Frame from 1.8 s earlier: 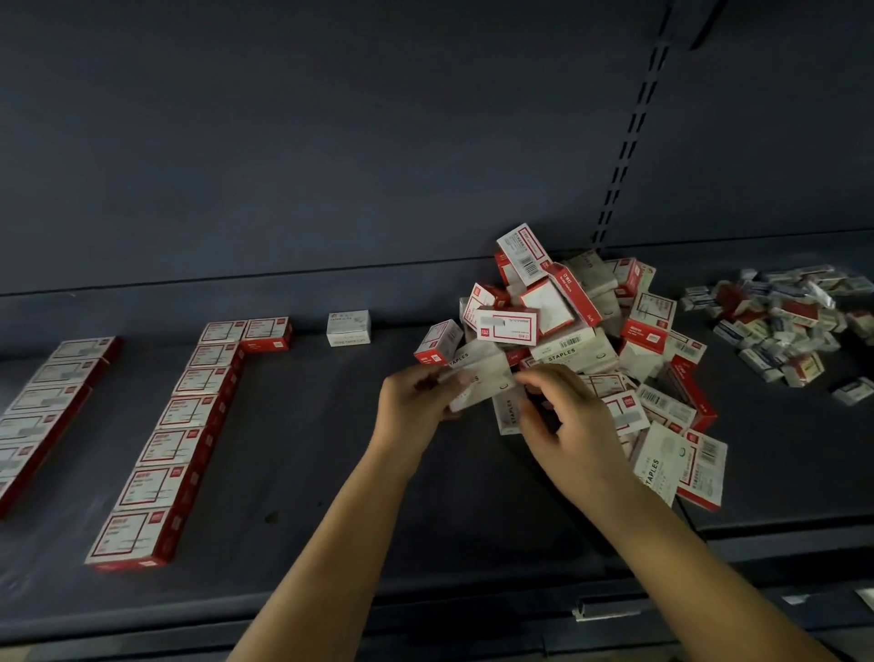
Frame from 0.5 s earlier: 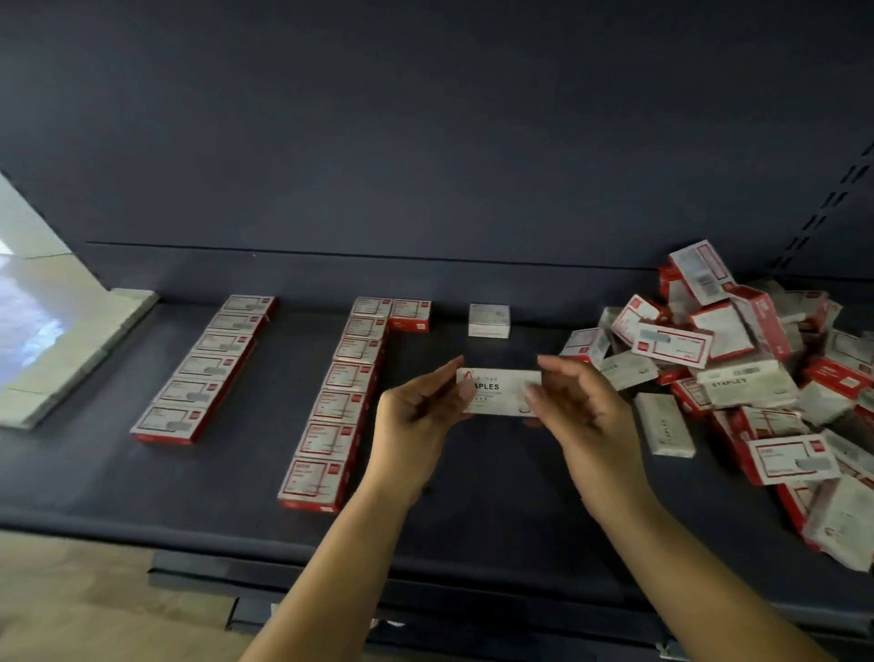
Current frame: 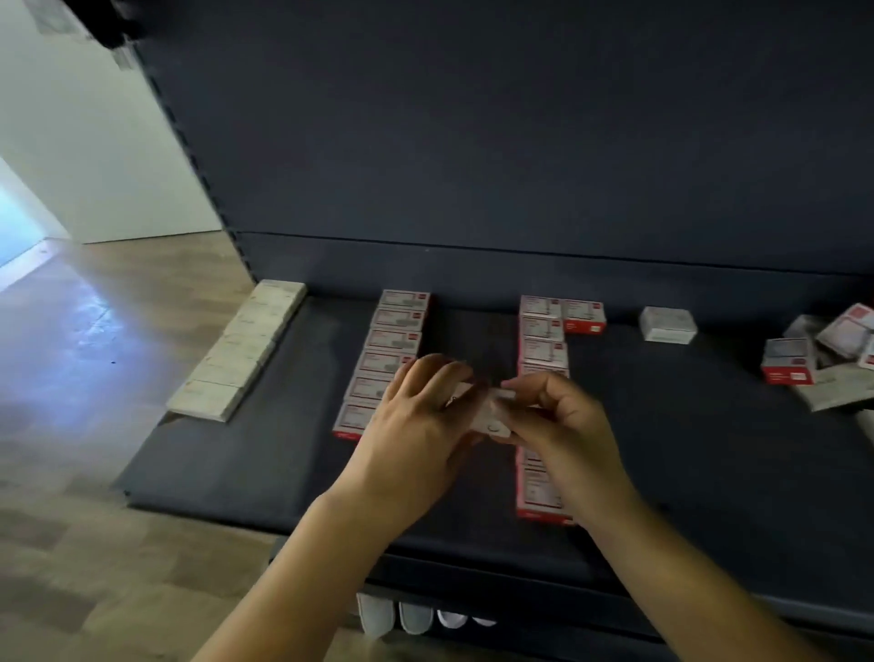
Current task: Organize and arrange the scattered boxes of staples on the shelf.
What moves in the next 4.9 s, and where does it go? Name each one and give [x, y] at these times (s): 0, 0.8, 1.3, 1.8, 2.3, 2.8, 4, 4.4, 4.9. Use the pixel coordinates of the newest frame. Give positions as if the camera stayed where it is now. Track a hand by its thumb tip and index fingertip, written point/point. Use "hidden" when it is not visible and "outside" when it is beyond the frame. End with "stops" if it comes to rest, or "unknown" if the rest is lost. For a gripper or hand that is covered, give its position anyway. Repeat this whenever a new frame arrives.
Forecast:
white staples box: [485, 412] [209, 444] [204, 434] [203, 432] [185, 431] stops
white staples box: [867, 424] [867, 424] [867, 424] [867, 424] [867, 424] [867, 424] [834, 443] [801, 440] [829, 453]
left hand: [480, 428]/[485, 382] [180, 478]/[205, 430] [176, 472]/[202, 429] [203, 456]/[211, 407] [408, 458]/[416, 408] [663, 473]/[647, 429] [834, 447]/[816, 405] [812, 449]/[780, 412] [863, 420]/[828, 373]
right hand: [494, 403]/[494, 390] [288, 415]/[295, 398] [289, 424]/[290, 404] [301, 433]/[302, 412] [440, 441]/[438, 415] [712, 464]/[703, 422] [857, 474]/outside [822, 472]/[863, 408] outside

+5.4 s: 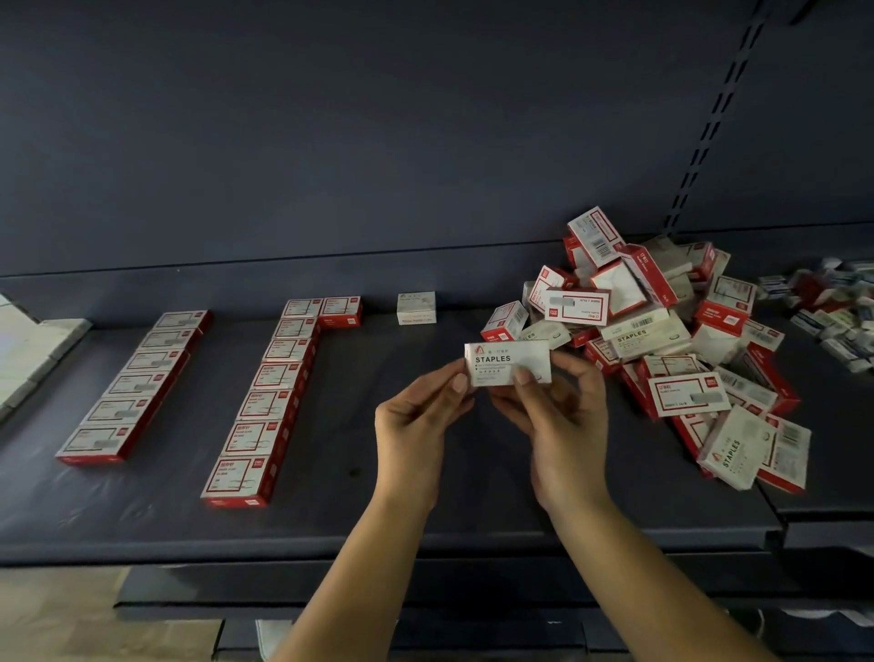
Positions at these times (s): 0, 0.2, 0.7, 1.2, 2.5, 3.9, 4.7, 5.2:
white staples box: [508, 363] [490, 371] [409, 370] [241, 379] outside outside stops
left hand: [464, 382]/[469, 362] [453, 391]/[456, 366] [383, 392]/[390, 368] [251, 400]/[238, 366] outside [58, 479]/[95, 427] [413, 413]/[419, 363] [492, 373]/[494, 327]
right hand: [520, 372]/[538, 353] [503, 382]/[520, 364] [437, 380]/[449, 362] [298, 389]/[310, 369] outside [103, 468]/[138, 431] [484, 434]/[486, 393] [574, 327]/[570, 297]

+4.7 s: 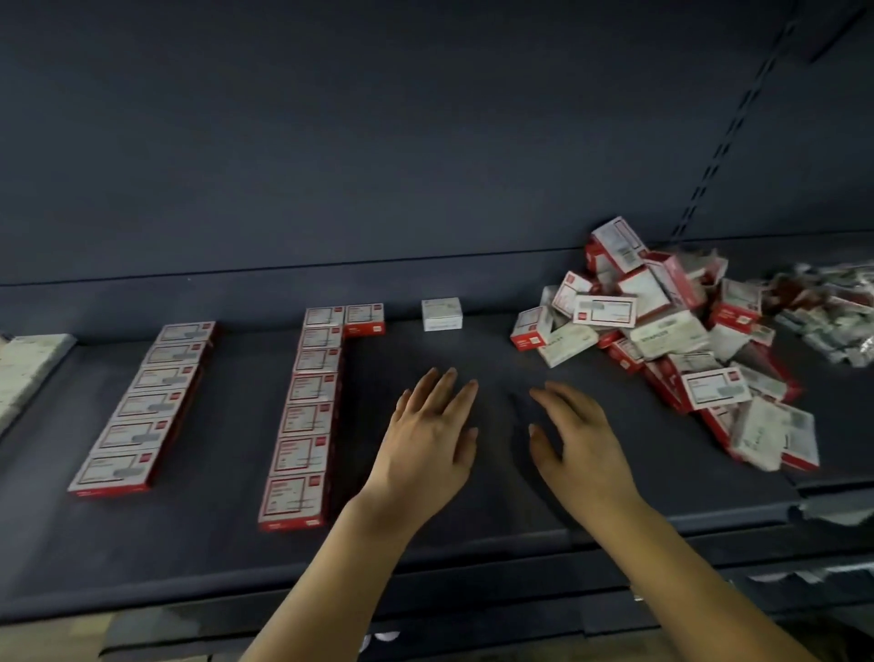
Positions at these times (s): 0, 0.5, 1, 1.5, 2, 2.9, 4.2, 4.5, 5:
flat red and white staples box: [604, 311] [595, 308] [595, 341] [594, 384] [546, 392] [251, 437] [119, 512] [108, 516] [108, 509]
left hand: [474, 420]/[472, 369] [539, 377]/[536, 331] [541, 374]/[543, 324] [585, 389]/[581, 379] [525, 400]/[512, 376] [235, 464]/[248, 419] [84, 537]/[113, 529] [71, 543]/[102, 538] [59, 534]/[95, 526]
right hand: [534, 435]/[533, 396] [607, 329]/[602, 302] [610, 341]/[603, 309] [594, 389]/[585, 381] [564, 405]/[552, 397] [262, 455]/[256, 448] [127, 491]/[142, 443] [140, 487]/[154, 440] [153, 487]/[163, 443]

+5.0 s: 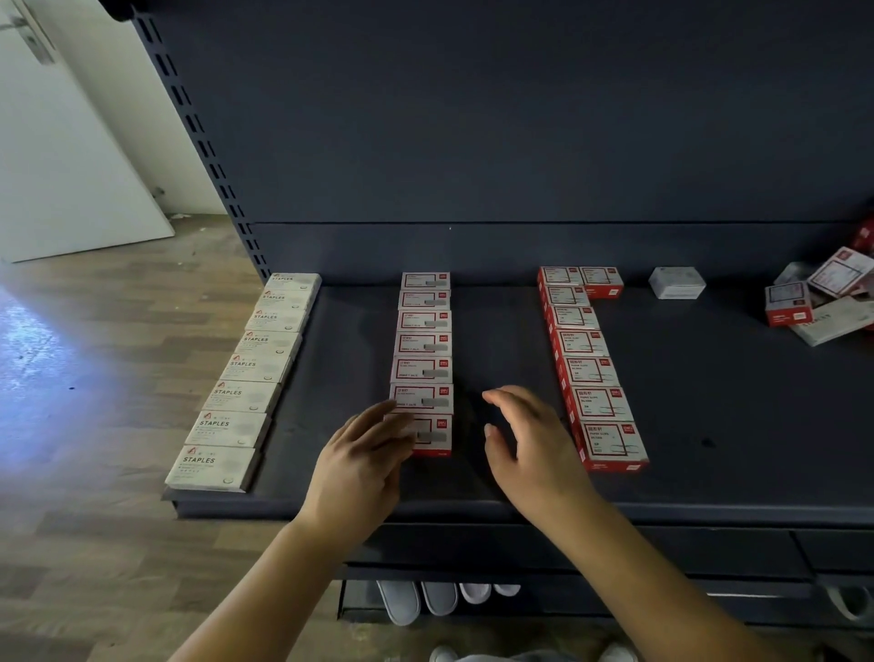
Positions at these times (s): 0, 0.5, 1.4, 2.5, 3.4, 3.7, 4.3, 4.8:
flat red and white staples box: outside outside outside outside [701, 368] [526, 426] [454, 473] [419, 473]
left hand: [401, 449]/[412, 447] [490, 429]/[480, 403] outside/[872, 385] outside/[867, 393] [613, 408]/[592, 378] [517, 440]/[511, 387] [436, 509]/[469, 399] [391, 503]/[417, 473]
right hand: [485, 418]/[480, 378] [564, 419]/[548, 392] outside outside [686, 402]/[697, 343] [510, 460]/[504, 390] [436, 492]/[454, 419] [477, 449]/[476, 412]

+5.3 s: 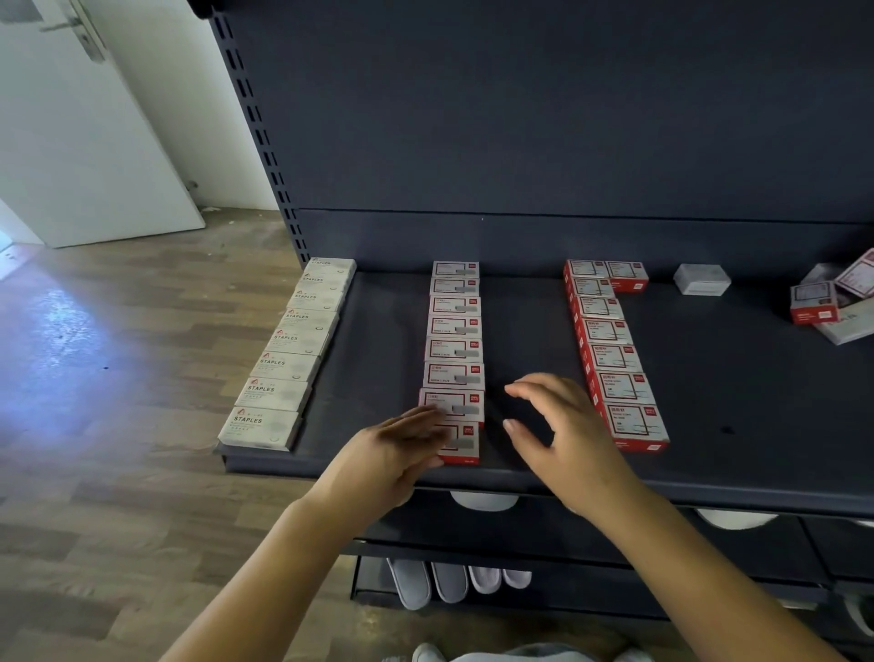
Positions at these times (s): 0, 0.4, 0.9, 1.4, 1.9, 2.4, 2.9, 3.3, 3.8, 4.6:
left hand: [436, 457]/[446, 443] [438, 458]/[450, 440] [446, 456]/[451, 443] [586, 363]/[579, 337] [782, 371]/[753, 343] outside outside outside outside outside
right hand: [507, 425]/[505, 390] [501, 425]/[481, 389] [500, 431]/[475, 390] [643, 409]/[626, 373] [865, 392]/[857, 357] outside outside outside outside outside

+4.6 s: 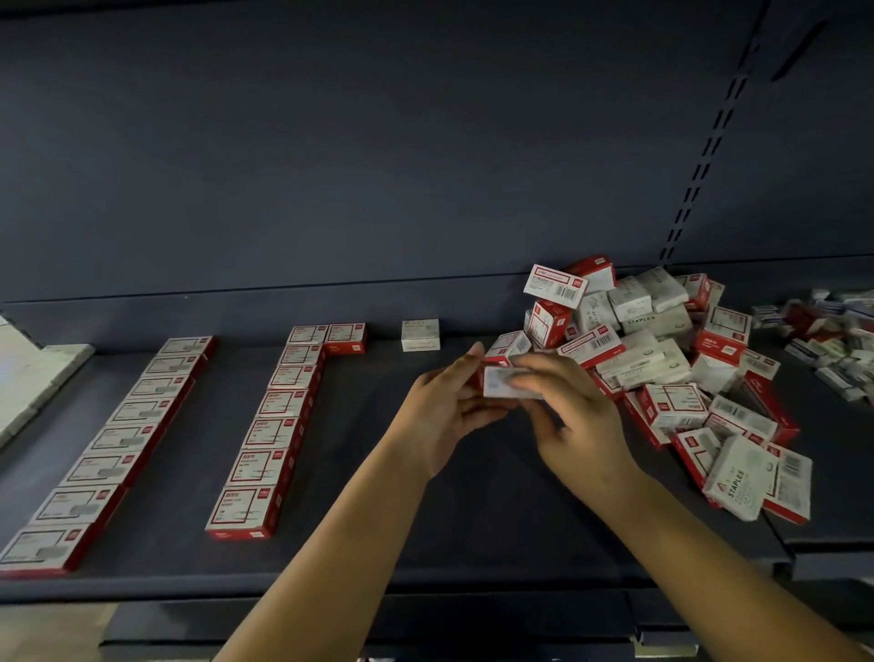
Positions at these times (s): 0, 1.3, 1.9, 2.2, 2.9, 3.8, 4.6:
small red and white box: [508, 382] [348, 404] [363, 401] [358, 374] [340, 355] stops
left hand: [485, 348]/[510, 370] [350, 379]/[344, 347] [298, 362]/[304, 340] [285, 372]/[289, 345] [288, 375]/[291, 357] [480, 372]/[481, 328] [486, 397]/[486, 357]
right hand: [530, 385]/[510, 370] [374, 425]/[372, 361] [355, 423]/[368, 378] [351, 381]/[367, 365] [344, 364]/[347, 352] [514, 388]/[502, 355] [494, 368]/[498, 317]

